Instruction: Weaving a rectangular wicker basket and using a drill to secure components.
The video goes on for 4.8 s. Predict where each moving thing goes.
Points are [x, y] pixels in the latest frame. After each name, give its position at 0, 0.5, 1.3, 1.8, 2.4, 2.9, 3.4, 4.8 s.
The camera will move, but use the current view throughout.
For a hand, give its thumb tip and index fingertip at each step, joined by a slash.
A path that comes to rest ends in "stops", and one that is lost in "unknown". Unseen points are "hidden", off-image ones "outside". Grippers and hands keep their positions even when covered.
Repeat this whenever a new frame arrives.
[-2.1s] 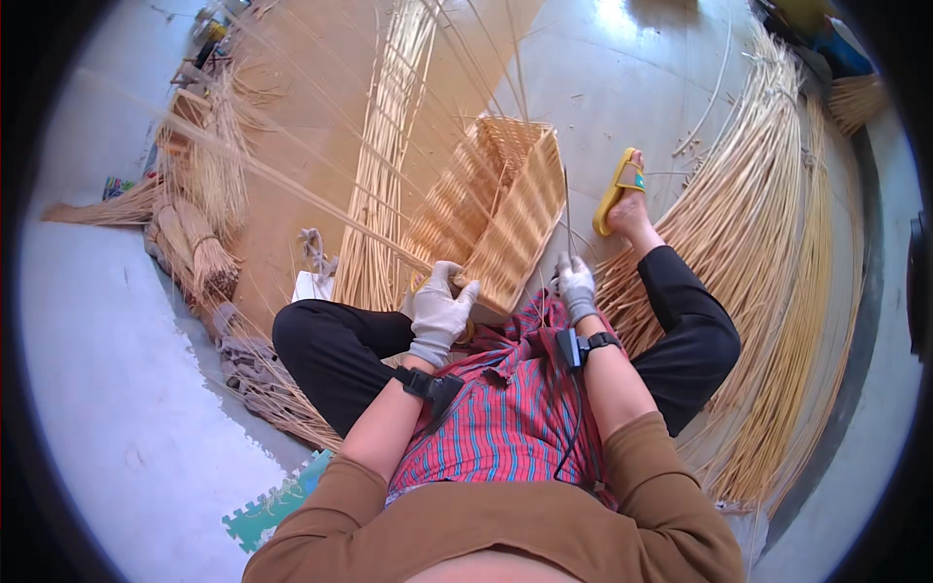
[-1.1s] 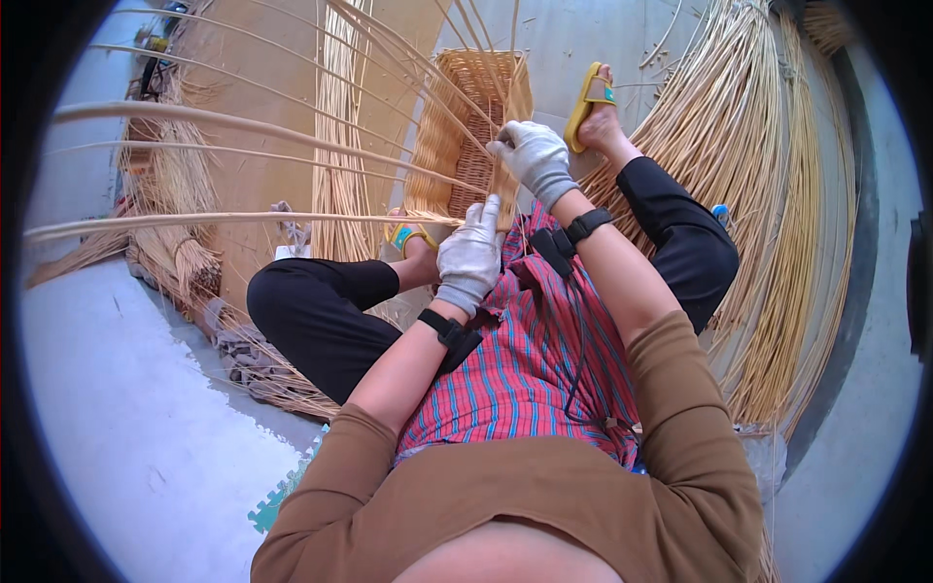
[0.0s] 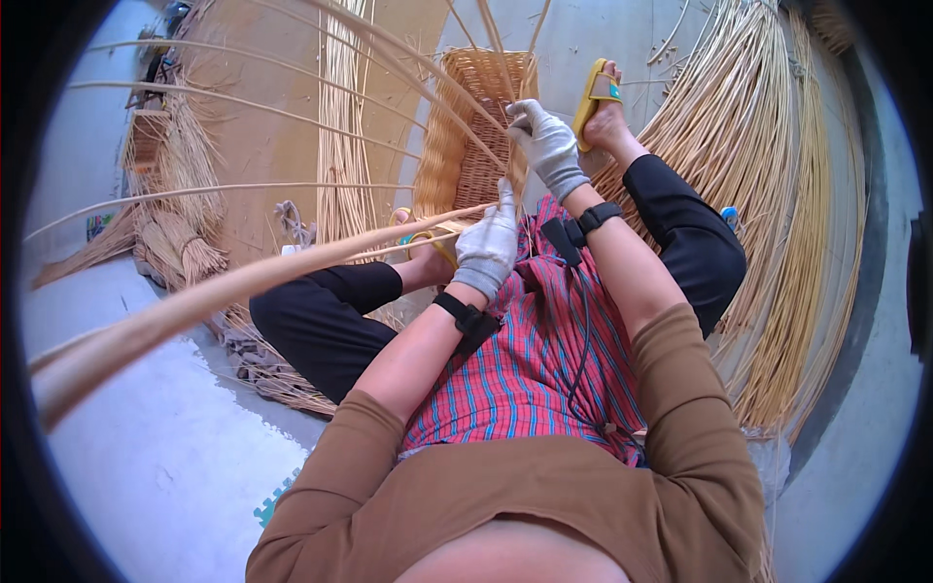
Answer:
rectangular wicker basket: [475, 136] [483, 140] [481, 126] [486, 126] [486, 122] [486, 122] [486, 122] [497, 125]
teal cordless drill: hidden hidden [661, 456] [659, 454] [699, 428] [677, 404] [673, 310] [612, 206]
left hand: [505, 220]/[500, 179] [501, 256]/[492, 224] [468, 178]/[486, 184] [495, 186]/[500, 195] [611, 279]/[632, 273] [664, 419]/[684, 378] [525, 209]/[540, 218] [488, 186]/[469, 172]
right hand: [513, 131]/[515, 115] [598, 77]/[603, 73] [595, 417]/[598, 417] [670, 462]/[677, 484] [694, 443]/[728, 443] [721, 467]/[716, 395] [630, 333]/[651, 311] [591, 232]/[597, 210]

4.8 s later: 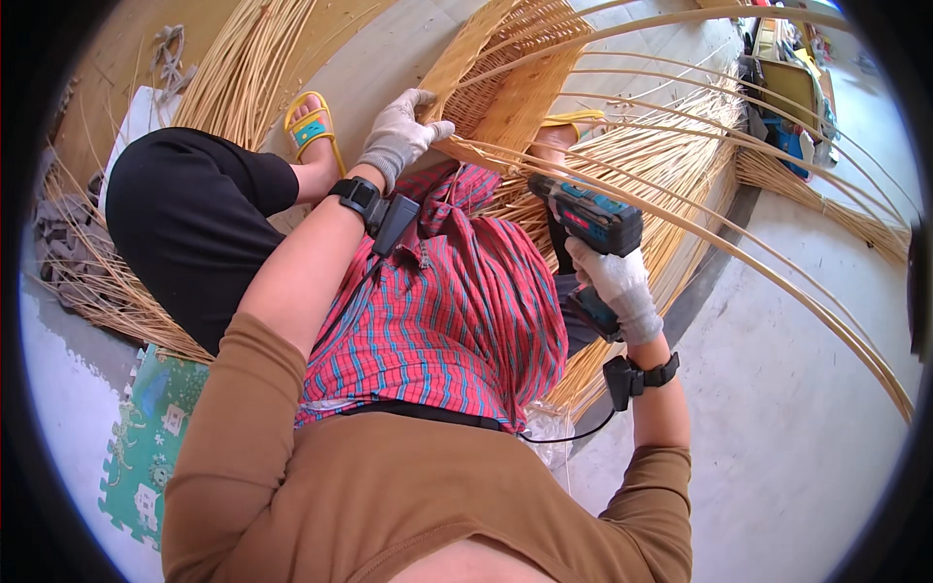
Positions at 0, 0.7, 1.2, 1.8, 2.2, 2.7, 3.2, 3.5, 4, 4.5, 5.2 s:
rectangular wicker basket: [503, 80] [502, 85] [508, 88] [507, 83] [509, 90] [507, 90] [509, 90] [513, 90] [517, 92] [513, 90] [478, 32]
teal cordless drill: [592, 226] [599, 209] [593, 208] [592, 206] [587, 279] [567, 230] [571, 224] [571, 221] [571, 227] [560, 214] [565, 307]
left hand: [450, 126]/[430, 98] [449, 130]/[431, 100] [448, 131]/[432, 106] [448, 131]/[449, 127] [468, 187]/[494, 157] [477, 167]/[490, 165] [471, 170]/[497, 163] [464, 167]/[500, 161] [466, 168]/[503, 161] [486, 188]/[490, 168] [349, 52]/[359, 42]
right hand: [573, 240]/[576, 221] [574, 228]/[580, 225] [571, 227]/[575, 212] [585, 231]/[585, 202] [559, 310]/[563, 276] [545, 250]/[543, 225] [543, 244]/[544, 231] [546, 237]/[548, 222] [547, 244]/[547, 225] [545, 236]/[547, 218] [542, 335]/[543, 309]

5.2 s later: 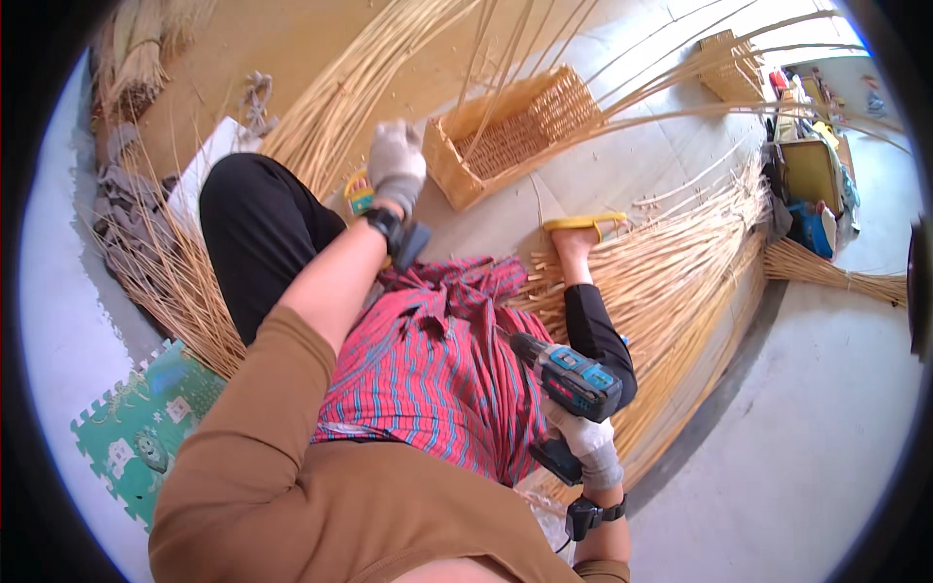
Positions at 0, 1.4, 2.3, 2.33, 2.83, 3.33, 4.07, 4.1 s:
rectangular wicker basket: [513, 136] [439, 148] [466, 187] stops
teal cordless drill: [570, 385] [563, 369] [573, 332] [573, 333] [571, 328] [566, 320] [559, 314] [559, 311]
left hand: [408, 140]/[417, 133] [496, 197]/[492, 165] [503, 264]/[500, 255] stops
right hand: [544, 407]/[549, 384] [537, 390]/[544, 366] [549, 353]/[554, 334] [549, 352]/[554, 333] [548, 350]/[555, 335] [548, 335]/[551, 318] [542, 329]/[547, 311] [542, 328]/[547, 309]

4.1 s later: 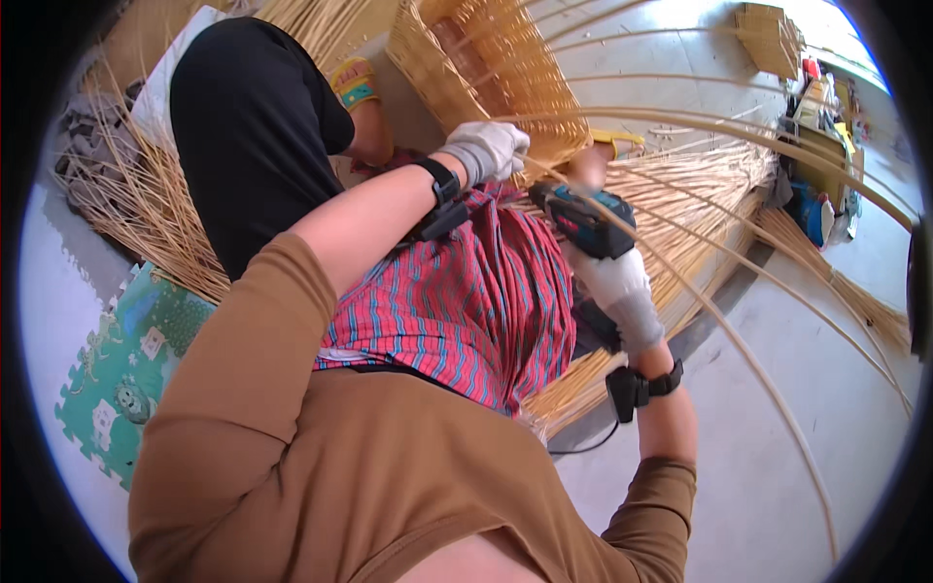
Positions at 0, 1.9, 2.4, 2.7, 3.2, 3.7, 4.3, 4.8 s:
rectangular wicker basket: [488, 80] [502, 72] [502, 85] [504, 89] [500, 83] [498, 63] outside outside
teal cordless drill: [588, 224] [641, 192] [643, 195] [639, 191] [634, 187] [651, 351] [557, 411] [459, 370]
left hand: [516, 168]/[511, 156] [476, 111]/[472, 101] [474, 112]/[472, 103] [475, 112]/[474, 101] [482, 115]/[476, 103] [481, 109]/[491, 77] [568, 433]/[565, 405] [548, 407]/[544, 393]
right hand: [567, 239]/[573, 220] [612, 201]/[614, 204] [617, 208]/[617, 223] [613, 209]/[614, 225] [613, 204]/[617, 224] [615, 362]/[616, 359] [544, 428]/[562, 402] [483, 383]/[468, 380]

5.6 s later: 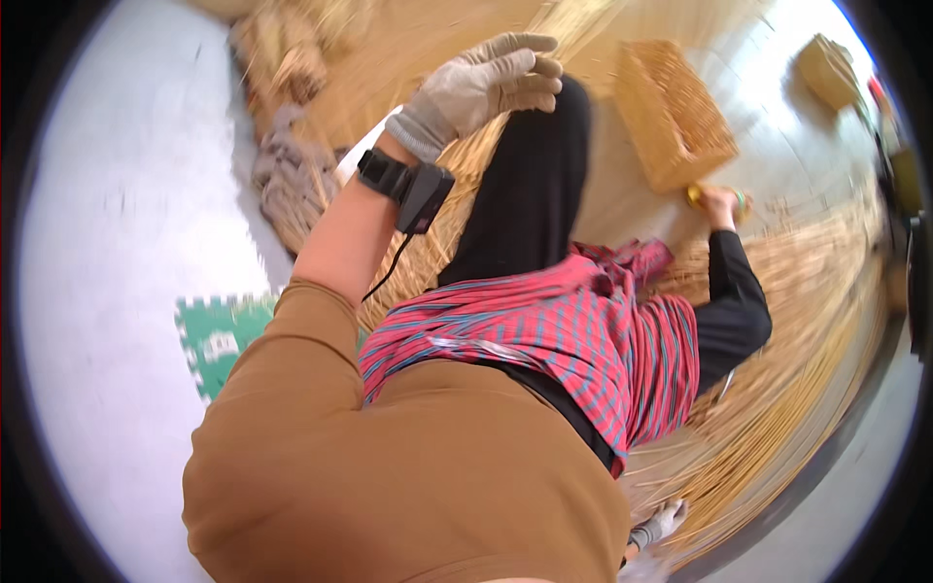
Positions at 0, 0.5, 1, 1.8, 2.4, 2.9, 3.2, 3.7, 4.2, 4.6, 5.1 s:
left hand: [520, 64]/[550, 59] [353, 306]/[353, 312] [369, 300]/[358, 291] [379, 299]/[373, 294] [381, 346]/[384, 338] [395, 330]/[399, 324] [420, 309]/[426, 311] [371, 300]/[363, 295] [380, 284]/[378, 290] [377, 280]/[373, 291] [370, 292]/[365, 290]
right hand: [685, 495]/[689, 490] [524, 289]/[512, 274] [502, 274]/[495, 274] [506, 281]/[497, 280] [507, 285]/[496, 283] [507, 288]/[497, 286] [508, 291]/[499, 288] [505, 294]/[495, 292] [502, 299]/[496, 296] [506, 303]/[497, 300] [500, 306]/[489, 301]

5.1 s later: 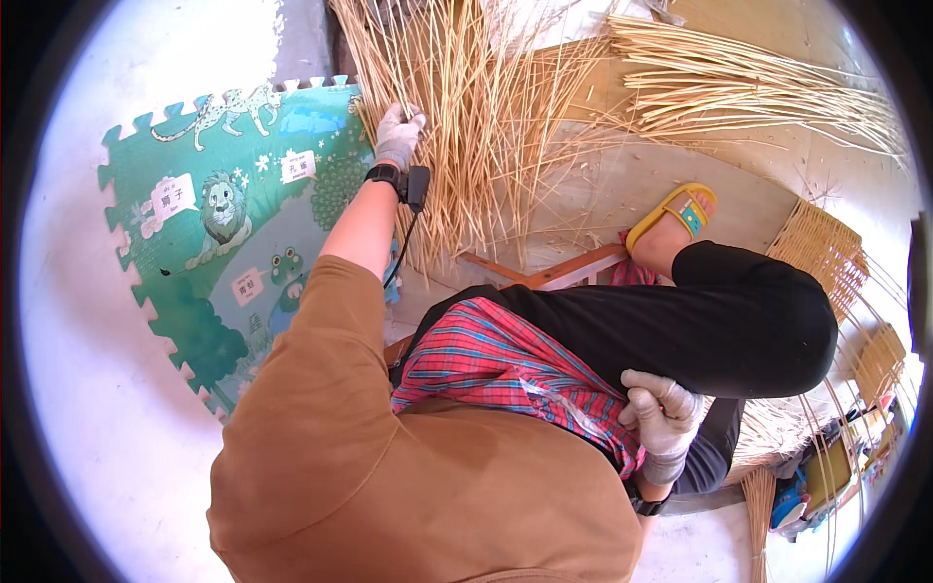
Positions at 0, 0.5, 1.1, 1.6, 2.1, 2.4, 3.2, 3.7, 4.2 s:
pair of wicker rods: [382, 99] [307, 32] [468, 97] [534, 108] [779, 250] [827, 347] [825, 340] [822, 346] [823, 350]
single wicker rod: hidden hidden hidden hidden hidden hidden hidden [441, 107] [500, 146]
left hand: [422, 115]/[418, 109] [340, 54]/[336, 41] outside outside [403, 48]/[401, 39] [452, 129]/[459, 114] [467, 143]/[465, 140] [460, 131]/[452, 133] [512, 154]/[510, 151]
right hand: [633, 390]/[629, 379] [633, 390]/[630, 378] [647, 396]/[646, 366] [579, 279]/[616, 223] [731, 320]/[721, 292] [759, 410]/[753, 379] [755, 401]/[755, 371] stops

